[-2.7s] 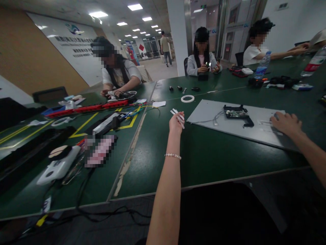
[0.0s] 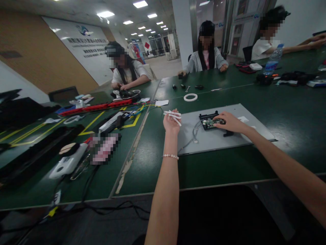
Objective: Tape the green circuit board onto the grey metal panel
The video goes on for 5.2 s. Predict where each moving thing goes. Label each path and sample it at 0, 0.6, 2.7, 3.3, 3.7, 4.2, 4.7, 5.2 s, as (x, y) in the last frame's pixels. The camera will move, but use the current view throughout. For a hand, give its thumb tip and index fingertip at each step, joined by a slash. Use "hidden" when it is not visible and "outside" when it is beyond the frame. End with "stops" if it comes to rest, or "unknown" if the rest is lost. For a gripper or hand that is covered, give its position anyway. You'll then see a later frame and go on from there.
green circuit board in black bracket: (212, 122) (211, 122) (207, 126) (206, 125) (205, 124) (207, 121) stops
white tape strip: (174, 114) (174, 114) (176, 113) (182, 104) (190, 107) (194, 108) (209, 109) (210, 113)
white tape strip: (173, 116) (173, 116) (175, 116) (181, 109) (188, 112) (192, 109) (195, 104) (205, 108)
white tape strip: (175, 119) (175, 120) (177, 120) (185, 114) (192, 118) (192, 105) hidden hidden
left hand: (169, 113)/(173, 110) (170, 114)/(172, 110) (172, 112)/(177, 110) (179, 107)/(184, 104) (189, 108)/(192, 106) (197, 110)/(201, 111) (201, 111)/(202, 112) (208, 114)/(210, 117)
right hand: (215, 126)/(213, 120) (223, 113)/(220, 109) (213, 128)/(211, 119) (212, 121)/(210, 114) (215, 114)/(211, 112) (200, 113)/(199, 115) (216, 113)/(216, 116) (214, 117)/(214, 120)

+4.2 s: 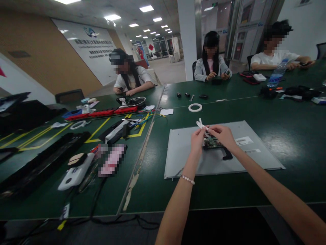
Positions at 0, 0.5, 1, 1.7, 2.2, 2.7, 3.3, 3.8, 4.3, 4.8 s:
white tape strip: (204, 127) (218, 128) (219, 130) (218, 129) (220, 130) (223, 132) (220, 130) stops
white tape strip: (200, 125) (204, 120) (213, 123) (214, 125) (214, 125) (213, 124) (206, 127) (216, 130) (213, 131) (220, 136)
white tape strip: (201, 122) hidden hidden hidden hidden hidden (207, 123) (211, 124) (203, 123) (208, 129)
left hand: (206, 128)/(209, 128) (209, 128)/(211, 129) (216, 130)/(217, 133) (214, 131)/(215, 133) (214, 132)/(213, 133) (213, 131)/(214, 133) (208, 126)/(213, 128) (220, 135)/(222, 128) (211, 131)/(212, 125) (213, 138)/(215, 135)
right hand: (209, 130)/(208, 131) (224, 130)/(223, 132) (221, 132)/(221, 134) (221, 131)/(221, 133) (224, 132)/(223, 130) (232, 134)/(229, 130) (223, 132)/(219, 131) (218, 136)/(214, 136) (220, 136)/(217, 138) (226, 135)/(225, 138)

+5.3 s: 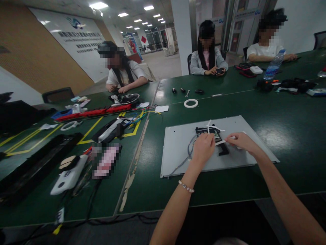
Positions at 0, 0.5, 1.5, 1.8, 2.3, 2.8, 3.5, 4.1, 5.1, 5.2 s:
white tape strip: (209, 127) (218, 134) (221, 137) hidden hidden hidden (209, 133) (210, 135) (192, 147) (194, 142)
left hand: (213, 139)/(215, 138) (220, 146)/(223, 143) (221, 149)/(225, 146) (221, 149)/(225, 146) (220, 149)/(225, 145) (219, 144)/(222, 137) (212, 134)/(201, 119) (204, 131)/(208, 129) (187, 139)/(189, 140) (186, 138)/(188, 138)
right hand: (225, 140)/(226, 142) (225, 141)/(226, 145) (225, 141)/(225, 142) (227, 137)/(226, 140) (228, 141)/(228, 144) (231, 134)/(230, 136) (216, 141)/(215, 139) (217, 139)/(214, 137) (200, 153)/(197, 153) (200, 153)/(196, 152)

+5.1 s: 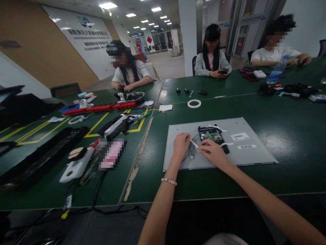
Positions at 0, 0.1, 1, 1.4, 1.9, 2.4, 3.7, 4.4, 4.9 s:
grey metal panel: (215, 144) (215, 144) (215, 144) (215, 144) (215, 144) (215, 144) (219, 143) (251, 137) (266, 131)
left hand: (189, 136)/(191, 138) (188, 136)/(190, 136) (196, 142)/(196, 136) (198, 145)/(195, 134) (200, 148)/(195, 135) (181, 133)/(177, 126) (183, 135)/(182, 129) stops
right hand: (202, 150)/(198, 150) (202, 150)/(198, 149) (202, 150)/(196, 149) (200, 166)/(197, 152) (203, 170)/(198, 156) (207, 170)/(200, 164) (208, 165)/(204, 151) (229, 146)/(234, 137) (237, 129)/(245, 130)

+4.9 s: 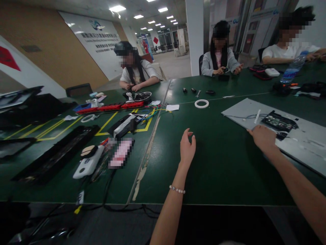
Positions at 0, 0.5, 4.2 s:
grey metal panel: (283, 133) hidden (296, 127)
green circuit board in black bracket: (279, 122) (279, 122) (315, 113)
left hand: (194, 136)/(191, 129) (198, 140)/(196, 131) (201, 143)/(200, 134)

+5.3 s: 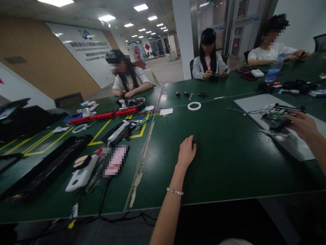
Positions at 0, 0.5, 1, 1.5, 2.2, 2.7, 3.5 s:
green circuit board in black bracket: (279, 118) (277, 95) (214, 135) (209, 137) stops
white tape strip: (275, 133) (275, 133) (275, 133) (275, 133) (272, 133) (270, 132) (210, 147)
left hand: (195, 144)/(194, 136) (195, 144)/(194, 136) (192, 139)/(189, 132) (200, 148)/(199, 138) (190, 144)/(195, 143) stops
right hand: (283, 118)/(289, 111) (283, 105)/(293, 91) (222, 133)/(217, 123) (216, 137)/(214, 124) (254, 130)/(255, 124) (273, 134)/(276, 133) (211, 150)/(211, 153)

